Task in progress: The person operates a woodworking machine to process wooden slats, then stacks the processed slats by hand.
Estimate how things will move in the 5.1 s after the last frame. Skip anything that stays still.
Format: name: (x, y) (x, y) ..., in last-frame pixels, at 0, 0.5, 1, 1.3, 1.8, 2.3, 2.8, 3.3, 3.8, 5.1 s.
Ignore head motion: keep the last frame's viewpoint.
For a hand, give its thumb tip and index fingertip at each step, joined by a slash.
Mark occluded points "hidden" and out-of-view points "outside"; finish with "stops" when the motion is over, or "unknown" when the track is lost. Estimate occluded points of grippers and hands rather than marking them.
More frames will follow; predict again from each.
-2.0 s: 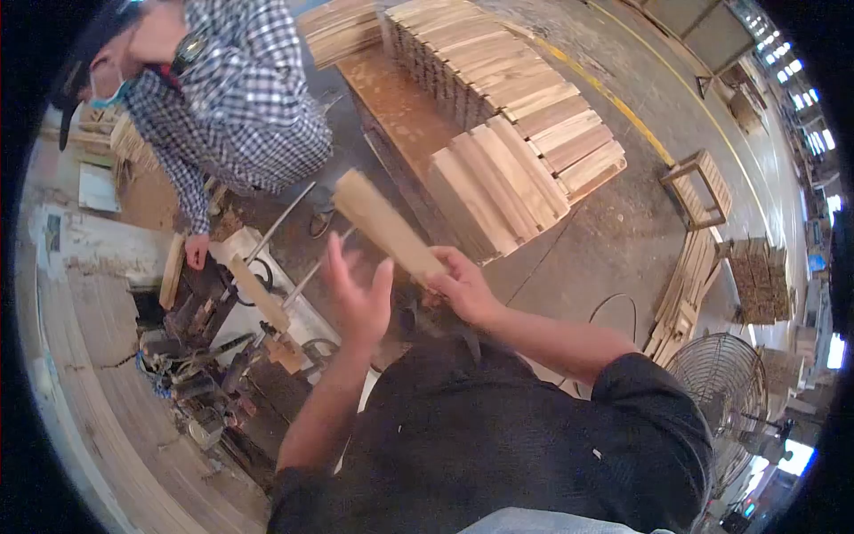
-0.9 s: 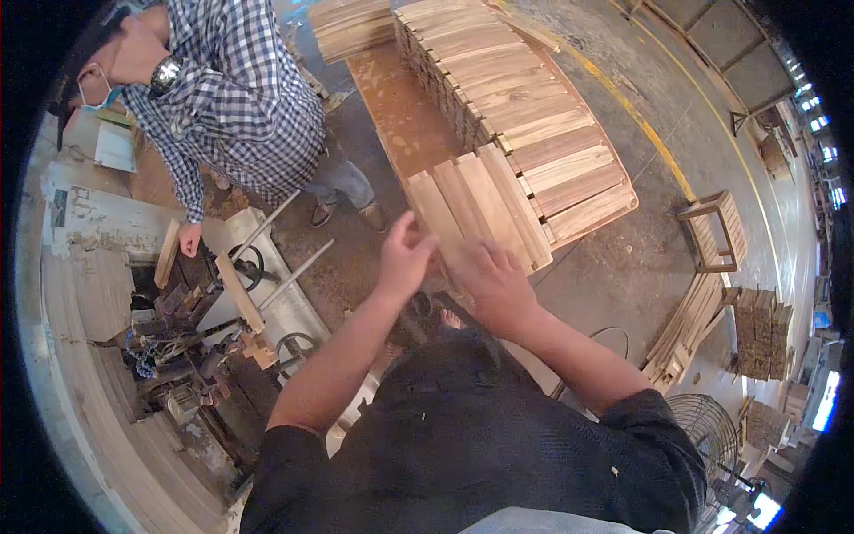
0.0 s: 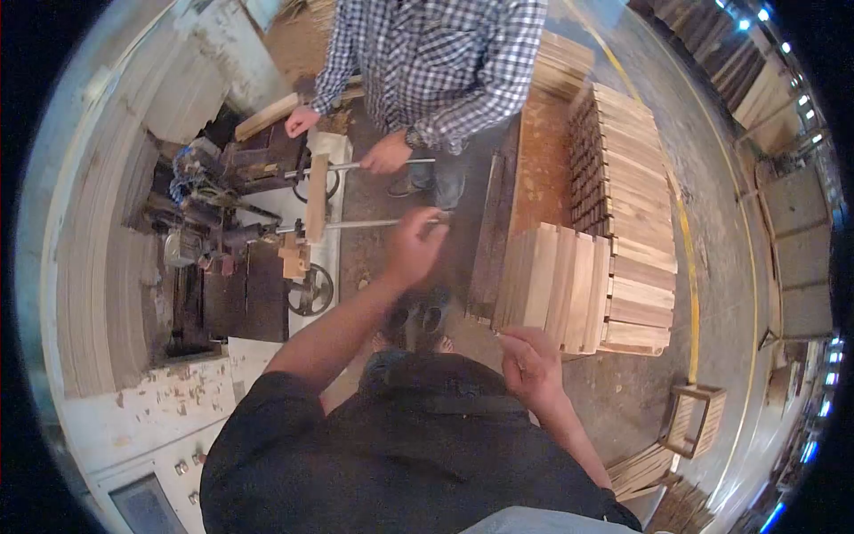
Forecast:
pale wooden slat: (318, 198) (307, 191) (258, 309) (254, 306) (263, 295) (261, 305) stops
left hand: (444, 228)/(436, 210) (318, 211)/(300, 198) (266, 319)/(253, 311) (258, 316)/(252, 309) (266, 311)/(257, 300) (270, 327)/(261, 329) (378, 425)/(373, 422) (376, 431)/(376, 424) (361, 454)/(361, 446) unknown
right hand: (509, 352)/(504, 340) (421, 323)/(417, 315) (365, 230)/(362, 209) (377, 234)/(393, 221) (393, 231)/(404, 221) (376, 233)/(391, 224) (382, 224)/(389, 215) (392, 213)/(396, 208) (388, 216)/(396, 208) (382, 226)/(388, 220)

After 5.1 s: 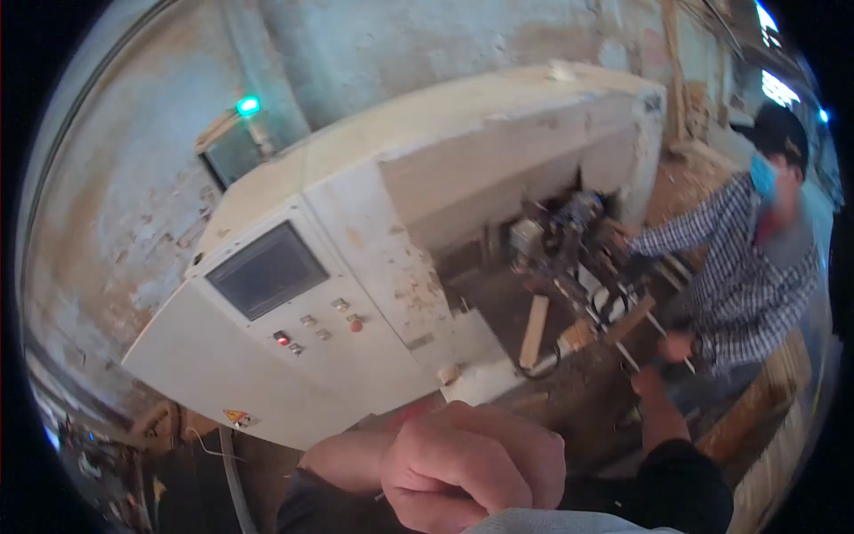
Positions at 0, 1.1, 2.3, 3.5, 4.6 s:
pale wooden slat: (534, 331) (534, 331) (534, 331) (537, 325) (540, 291)
left hand: outside/(512, 528) (570, 418)/(585, 396) (224, 392)/(198, 365) (538, 343)/(524, 329) (536, 288)/(532, 282)

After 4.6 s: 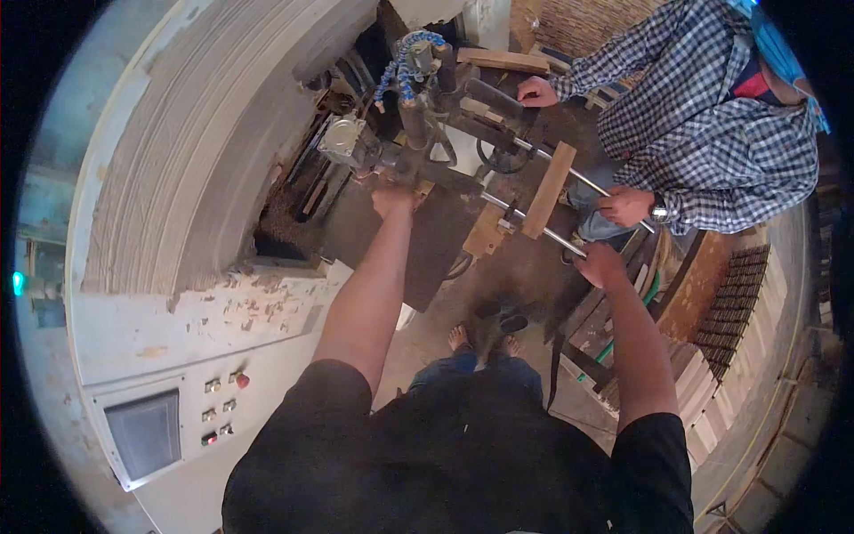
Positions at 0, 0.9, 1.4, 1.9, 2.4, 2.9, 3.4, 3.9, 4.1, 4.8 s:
left hand: (401, 182)/(392, 175) (406, 181)/(404, 191) (403, 184)/(401, 191) (448, 262)/(446, 242) (462, 260)/(452, 241) (566, 404)/(588, 402) (550, 484)/(558, 472) (570, 460)/(575, 454) (563, 459)/(562, 449) (566, 452)/(568, 440)

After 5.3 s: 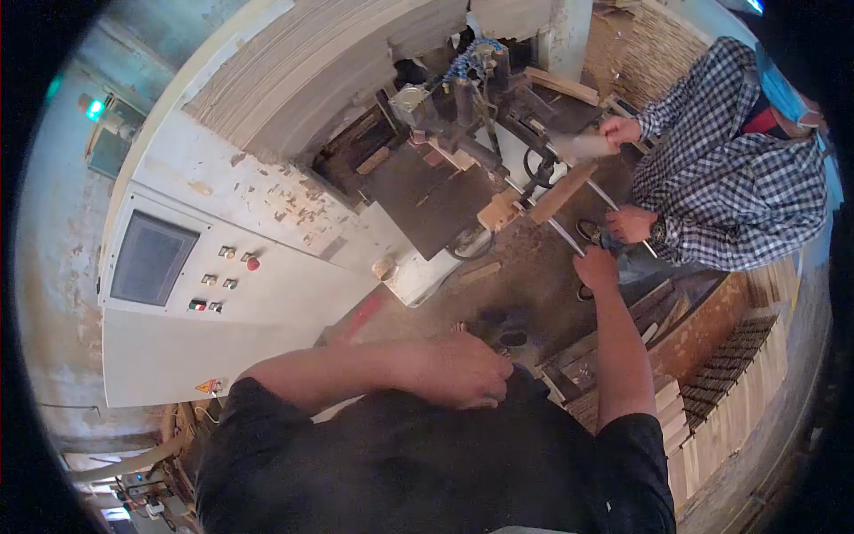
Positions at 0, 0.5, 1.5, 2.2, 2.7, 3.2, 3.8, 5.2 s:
left hand: (489, 400)/(483, 390) (503, 384)/(504, 375) (444, 213)/(449, 201) (458, 172)/(462, 157) stops

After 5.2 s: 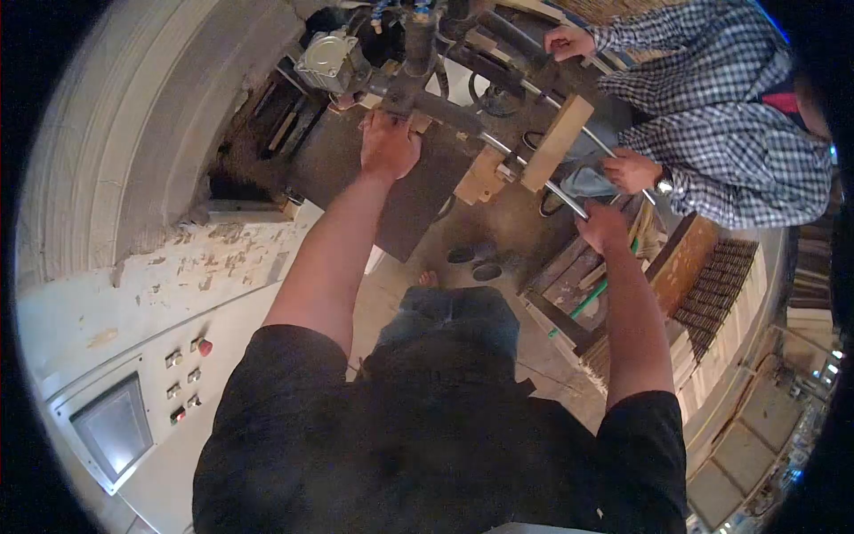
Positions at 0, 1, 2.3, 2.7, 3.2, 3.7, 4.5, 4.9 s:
pale wooden slat: (396, 113) (369, 195) stops
tan wooden slat: (558, 142) (556, 134) (390, 122) (382, 109) stops
left hand: (413, 132)/(407, 108) (555, 155)/(544, 130) (406, 121)/(385, 116) (402, 120)/(373, 121) (403, 123)/(375, 111) stops

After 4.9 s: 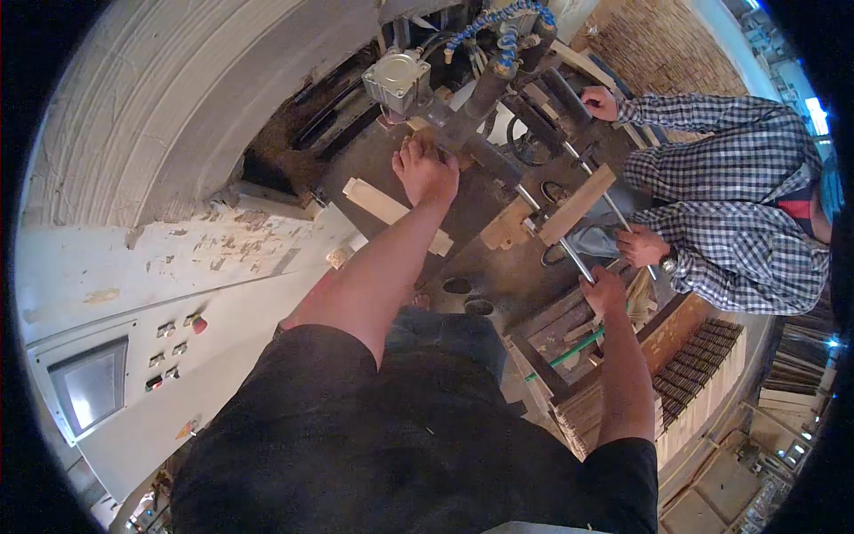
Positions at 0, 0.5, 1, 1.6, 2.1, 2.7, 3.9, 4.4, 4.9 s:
left hand: (444, 155)/(422, 136) (448, 156)/(424, 137) (449, 157)/(424, 138) (449, 155)/(424, 138) (465, 159)/(432, 138) (474, 165)/(456, 134) (476, 163)/(456, 133) (475, 167)/(453, 133) (476, 167)/(453, 140)

